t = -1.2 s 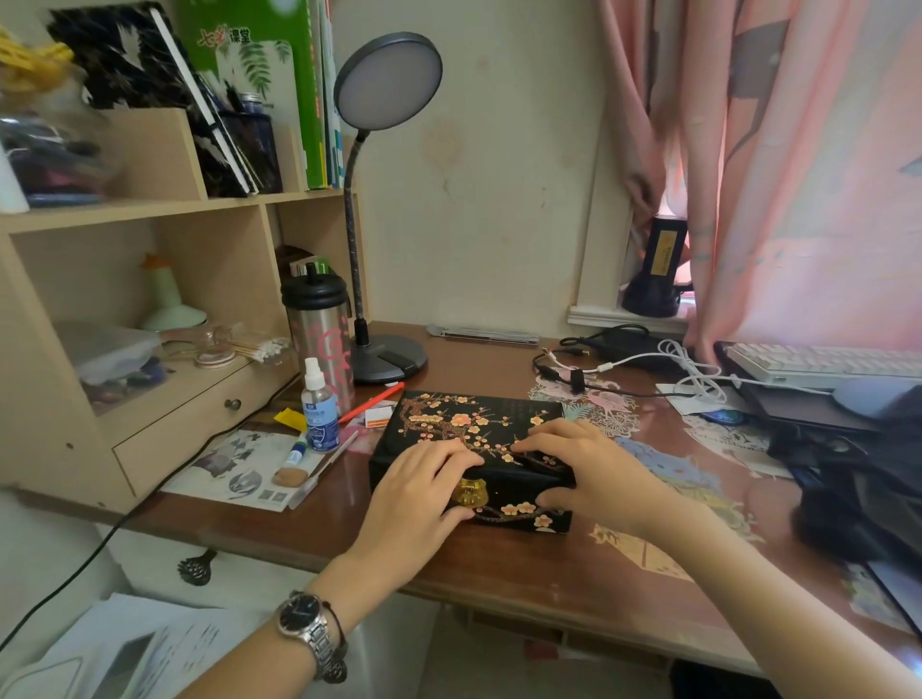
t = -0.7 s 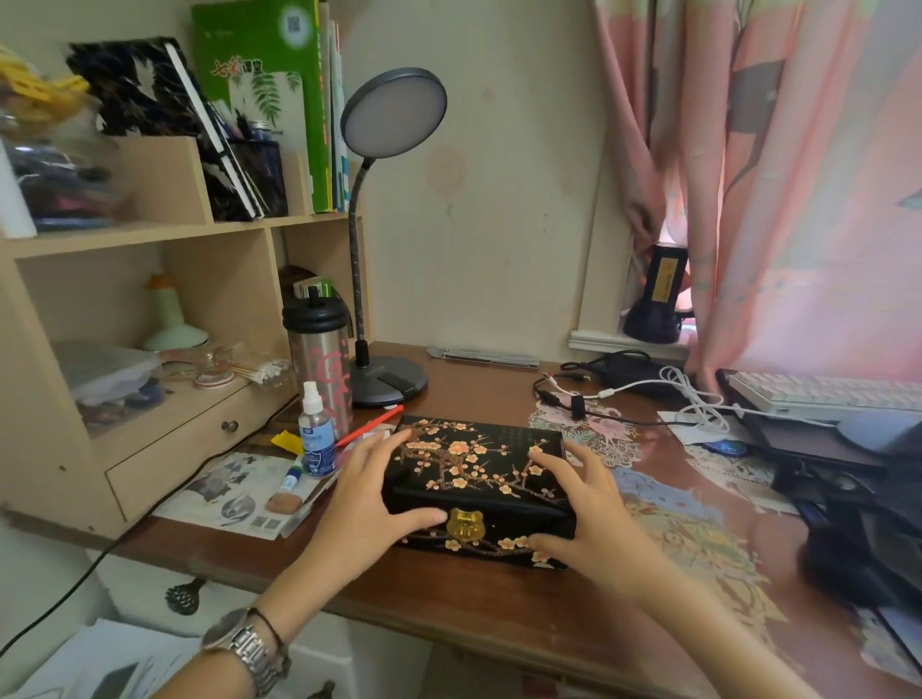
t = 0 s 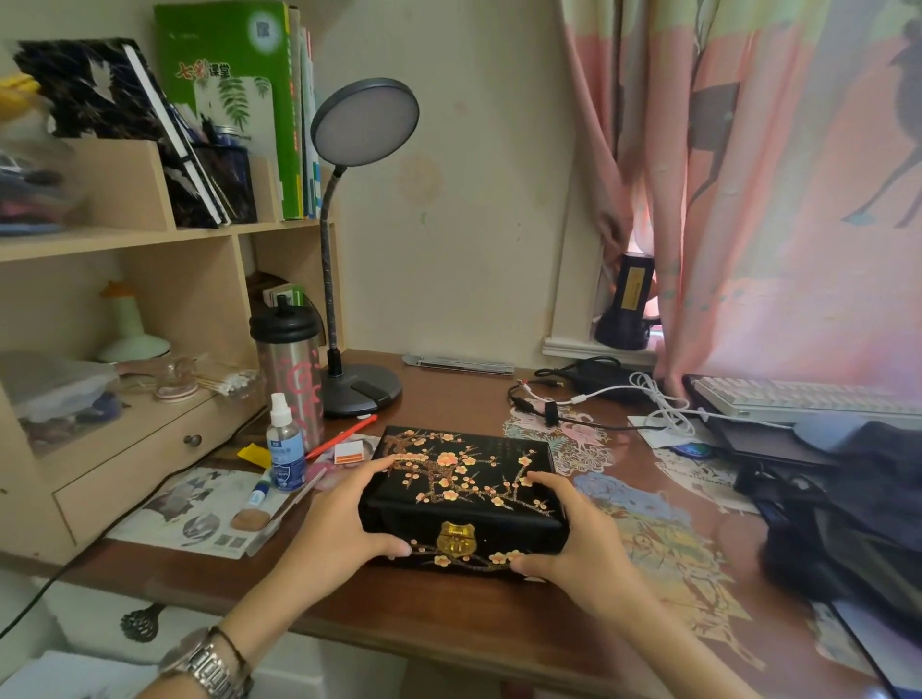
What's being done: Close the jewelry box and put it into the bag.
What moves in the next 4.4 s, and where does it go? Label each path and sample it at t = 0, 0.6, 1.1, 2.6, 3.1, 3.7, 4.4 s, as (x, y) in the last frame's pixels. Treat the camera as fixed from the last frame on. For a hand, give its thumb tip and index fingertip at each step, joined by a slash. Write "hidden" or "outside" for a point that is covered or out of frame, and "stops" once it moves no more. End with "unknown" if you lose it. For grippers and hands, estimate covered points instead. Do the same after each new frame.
black floral jewelry box: (464, 497) (676, 567) (859, 645) outside outside (921, 638) (918, 656)
black bag with straps: (847, 519) (847, 519) (847, 519) (847, 519) outside outside outside
left hand: (412, 547)/(395, 448) (614, 616)/(599, 496) (769, 695)/(768, 555) outside outside outside outside
right hand: (511, 566)/(522, 475) (750, 683)/(767, 553) outside outside outside outside outside

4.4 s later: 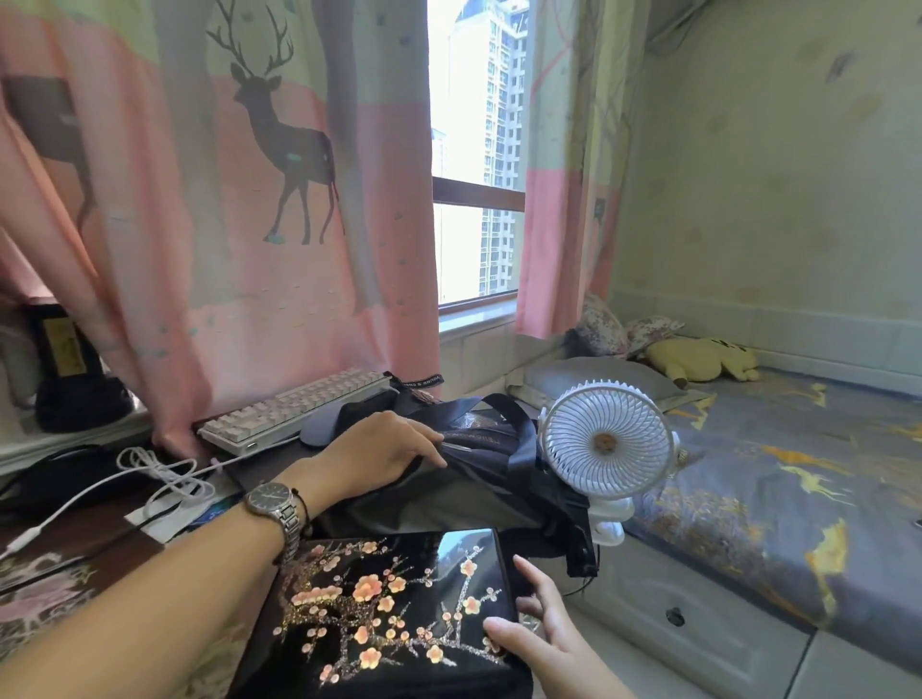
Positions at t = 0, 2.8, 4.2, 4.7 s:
black floral jewelry box: (389, 617) (472, 515) (426, 472) (435, 479)
black bag with straps: (454, 476) (422, 470) (431, 506) (429, 509)
left hand: (412, 446)/(445, 458) (433, 413)/(498, 414) (427, 404)/(502, 404) (426, 413)/(490, 407)
right hand: (480, 630)/(499, 551) (504, 528)/(574, 513) (466, 442)/(496, 450) (446, 497)/(498, 445)

